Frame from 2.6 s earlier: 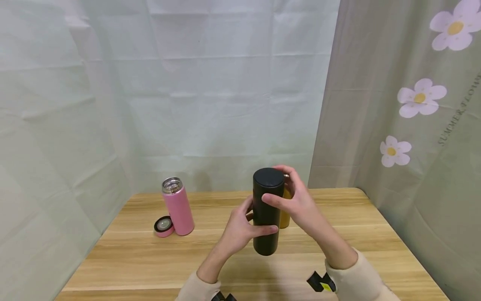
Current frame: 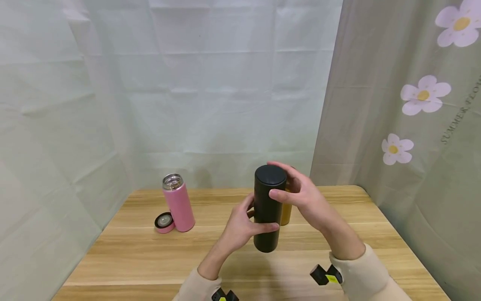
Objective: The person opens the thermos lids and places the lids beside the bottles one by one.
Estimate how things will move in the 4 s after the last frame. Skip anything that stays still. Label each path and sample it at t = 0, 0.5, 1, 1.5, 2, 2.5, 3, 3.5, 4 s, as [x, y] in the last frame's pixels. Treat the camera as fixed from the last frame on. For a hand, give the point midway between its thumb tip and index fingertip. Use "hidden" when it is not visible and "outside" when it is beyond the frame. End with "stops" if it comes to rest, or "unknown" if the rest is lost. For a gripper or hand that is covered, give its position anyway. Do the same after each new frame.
black thermos lid: [271, 179] [271, 179] [271, 178] [273, 175] [283, 167] [294, 165] [295, 169] [294, 172] [293, 174]
right hand: [261, 178] [260, 179] [261, 178] [264, 175] [275, 165] [285, 163] [283, 166] [289, 173] [290, 176]

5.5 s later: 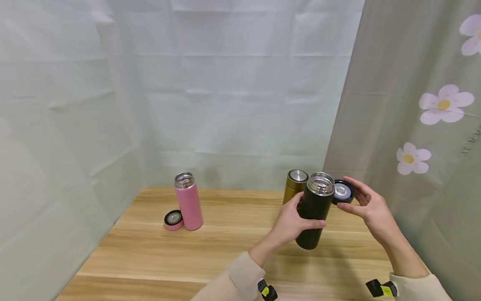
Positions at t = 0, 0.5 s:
black thermos bottle: [314, 214] [335, 208]
black thermos lid: [343, 191] [359, 195]
left hand: [312, 207] [331, 201]
right hand: [334, 191] [349, 194]

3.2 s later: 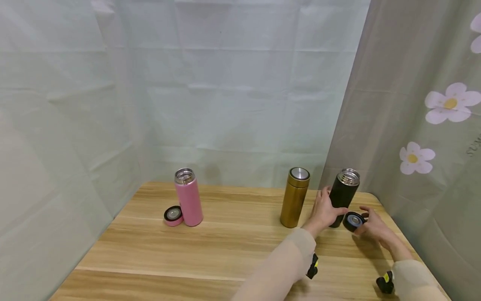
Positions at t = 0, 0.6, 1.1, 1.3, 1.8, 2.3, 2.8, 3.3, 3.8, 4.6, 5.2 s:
left hand: [332, 198] [334, 195] [334, 193] [328, 191] [314, 188] [298, 184] [283, 182] [282, 183] [283, 184] [290, 184] [290, 182]
right hand: [353, 219] [365, 194] [368, 180] [356, 178] [342, 179] [327, 181] [316, 182] [306, 185] [300, 187] [293, 188] [290, 189]

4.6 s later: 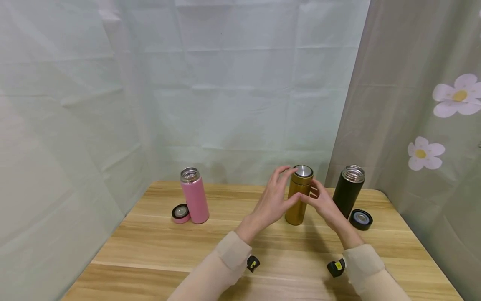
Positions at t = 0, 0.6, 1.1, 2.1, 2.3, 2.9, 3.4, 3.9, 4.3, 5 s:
gold thermos bottle: [298, 196] [299, 194] [299, 194] [289, 200] [287, 203] [282, 206] [279, 213] [274, 214] [275, 215] [284, 216]
left hand: [292, 181] [292, 180] [292, 180] [275, 172] [271, 174] [268, 176] [269, 186] [270, 189] [273, 188] [278, 187]
right hand: [297, 185] [294, 187] [293, 187] [279, 191] [276, 193] [269, 197] [266, 204] [263, 208] [264, 208] [270, 209]

